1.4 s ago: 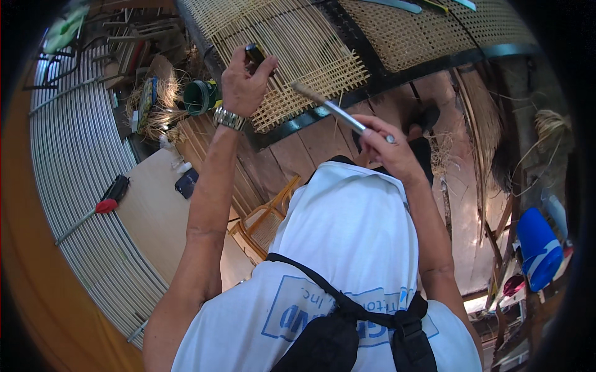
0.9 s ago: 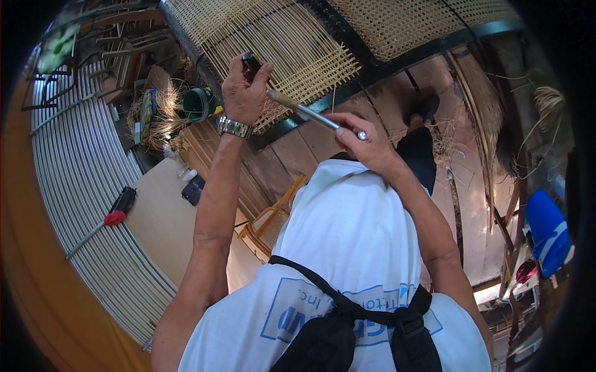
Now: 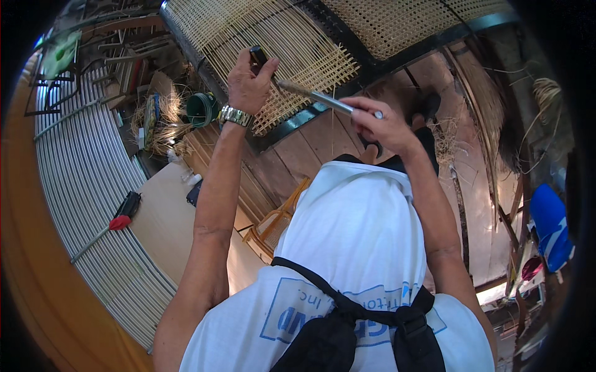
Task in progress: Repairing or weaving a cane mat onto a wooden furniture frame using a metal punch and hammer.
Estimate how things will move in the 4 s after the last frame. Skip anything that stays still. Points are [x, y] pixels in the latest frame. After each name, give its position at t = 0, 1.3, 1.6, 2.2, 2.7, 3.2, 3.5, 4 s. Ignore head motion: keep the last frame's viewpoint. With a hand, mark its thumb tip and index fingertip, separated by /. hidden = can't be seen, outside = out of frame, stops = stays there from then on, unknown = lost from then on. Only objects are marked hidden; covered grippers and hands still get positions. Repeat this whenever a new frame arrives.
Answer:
metal striking rod with wrapped tip: [328, 100] [330, 96] [337, 101] [339, 91] [334, 92] [344, 89] stops

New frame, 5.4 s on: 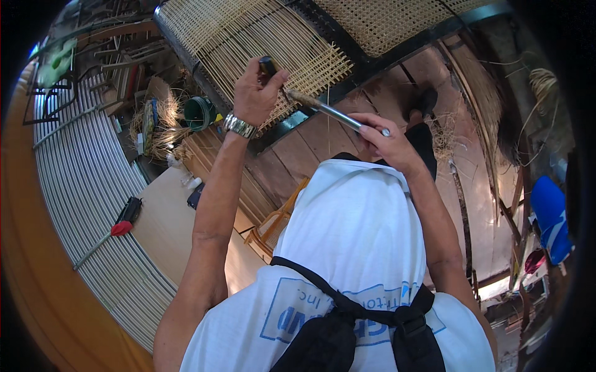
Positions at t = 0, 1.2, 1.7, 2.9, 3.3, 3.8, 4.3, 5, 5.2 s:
black and yellow handled awl: [269, 69] [245, 77] [248, 74] [216, 82] [248, 70] [264, 66] [251, 57] [247, 58] [246, 61]
metal striking rod with wrapped tip: [335, 113] [319, 123] [318, 115] [390, 95] [349, 95] [339, 90] [332, 82] [324, 78] [320, 87]
left hand: [286, 74]/[271, 67] [265, 72]/[250, 70] [264, 70]/[249, 70] [224, 73]/[217, 74] [265, 68]/[250, 67] [280, 68]/[262, 60] [269, 59]/[252, 56] [265, 59]/[246, 56] [265, 62]/[247, 58]
right hand: [363, 127]/[351, 116] [347, 139]/[335, 130] [343, 132]/[332, 122] [406, 118]/[398, 101] [370, 110]/[360, 101] [353, 107]/[344, 99] [346, 97]/[338, 88] [343, 93]/[334, 85] [341, 99]/[329, 91]

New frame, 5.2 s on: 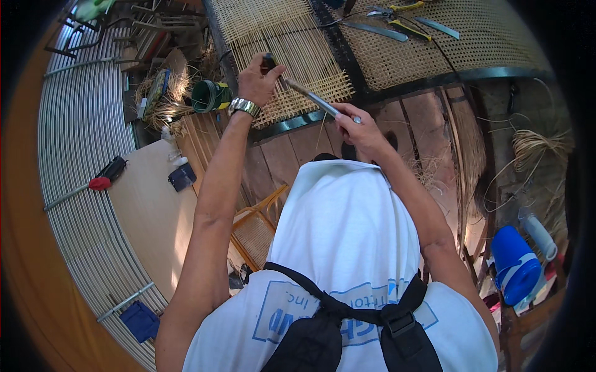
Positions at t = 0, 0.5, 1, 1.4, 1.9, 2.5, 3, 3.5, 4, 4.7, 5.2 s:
black and yellow handled awl: [270, 63] [267, 68] [274, 67] [270, 65] [274, 66] [284, 68] [269, 76] [259, 74] [281, 67] [277, 77] [266, 67]
metal striking rod with wrapped tip: [322, 102] [329, 111] [328, 108] [321, 122] [331, 98] [327, 107] [309, 129] [326, 130] [346, 104] [326, 115] [334, 99]
left hand: [285, 69]/[271, 61] [282, 72]/[268, 63] [288, 72]/[272, 63] [286, 71]/[271, 63] [287, 72]/[273, 66] [294, 75]/[279, 66] [281, 79]/[265, 72] [276, 75]/[259, 71] [291, 72]/[277, 64] [289, 81]/[275, 75] [281, 67]/[265, 62]
right hand: [336, 116]/[329, 107] [343, 125]/[336, 116] [344, 120]/[337, 112] [337, 132]/[329, 123] [343, 113]/[337, 106] [342, 120]/[335, 111] [327, 144]/[317, 135] [346, 142]/[337, 132] [359, 121]/[352, 112] [346, 125]/[339, 116] [350, 111]/[343, 105]

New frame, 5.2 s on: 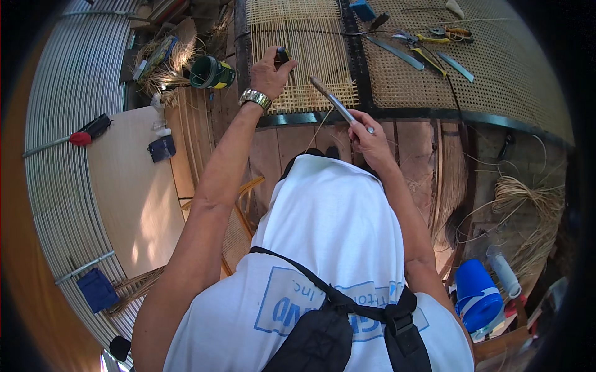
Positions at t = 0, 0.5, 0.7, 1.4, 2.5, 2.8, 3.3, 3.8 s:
black and yellow handled awl: [283, 58] [255, 61] [259, 67] [285, 59] [287, 97] [282, 106] [247, 233] hidden
metal striking rod with wrapped tip: [339, 106] [360, 100] [364, 108] [305, 119] [334, 103] [289, 102] [251, 231] [282, 256]
blue cloth: [362, 9] [362, 9] [362, 9] [362, 9] [362, 9] [362, 9] [360, 4] [274, 107]
left hand: [298, 62]/[283, 53] [275, 59]/[265, 59] [272, 66]/[261, 66] [297, 66]/[284, 59] [293, 86]/[300, 97] [299, 100]/[302, 103] [255, 222]/[257, 225] [299, 259]/[299, 265]
right hand: [352, 121]/[346, 114] [369, 118]/[364, 108] [375, 126]/[370, 116] [319, 140]/[308, 132] [340, 127]/[343, 111] [305, 138]/[303, 108] [354, 21]/[356, 7] [284, 109]/[285, 96]

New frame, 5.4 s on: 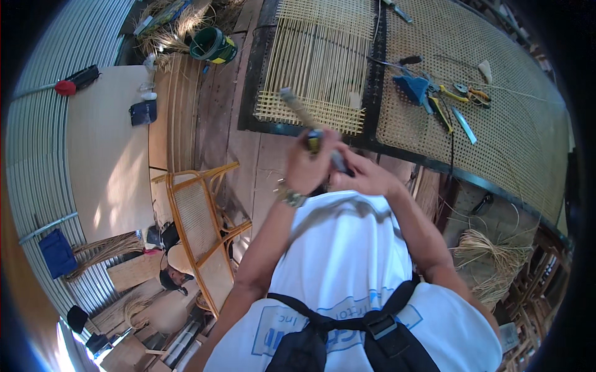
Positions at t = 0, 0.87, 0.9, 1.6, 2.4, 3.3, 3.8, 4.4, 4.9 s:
black and yellow handled awl: [315, 142] [285, 64] [288, 65] [313, 64] [323, 69] [317, 68] [312, 64] [323, 70] [320, 72]
metal striking rod with wrapped tip: [317, 130] [390, 176] [385, 175] [353, 156] [343, 135] [335, 134] [340, 138] [353, 140] [334, 138]
left hand: [330, 136]/[329, 136] [293, 65]/[292, 59] [296, 64]/[295, 58] [322, 74]/[315, 67] [328, 80]/[323, 71] [324, 81]/[319, 71] [321, 79]/[316, 71] [328, 84]/[321, 74] [327, 86]/[321, 76]
right hand: [334, 171]/[325, 152] [389, 200]/[390, 190] [384, 198]/[385, 188] [354, 179]/[352, 169] [348, 156]/[345, 148] [347, 154]/[342, 142] [350, 157]/[343, 149] [357, 160]/[353, 150] [344, 158]/[337, 148]

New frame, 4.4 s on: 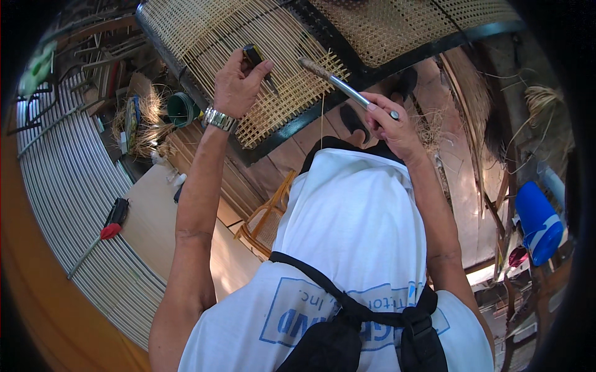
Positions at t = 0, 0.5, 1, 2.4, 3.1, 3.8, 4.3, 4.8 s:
black and yellow handled awl: [255, 58] [254, 63] [260, 62] [253, 61] [253, 57] [264, 62] [258, 65] [272, 69]
metal striking rod with wrapped tip: [347, 89] [329, 104] [344, 98] [345, 96] [346, 94] [335, 101] [350, 101] [357, 100]
left hand: [271, 65]/[260, 62] [273, 68]/[260, 64] [279, 71]/[267, 67] [273, 70]/[260, 65] [272, 62]/[260, 58] [279, 67]/[263, 62] [278, 71]/[264, 65] [285, 74]/[272, 69]
right hand: [368, 106]/[357, 98] [354, 116]/[341, 110] [365, 118]/[353, 111] [362, 118]/[351, 108] [369, 111]/[357, 103] [364, 107]/[353, 97] [369, 121]/[357, 112] [376, 121]/[365, 110]

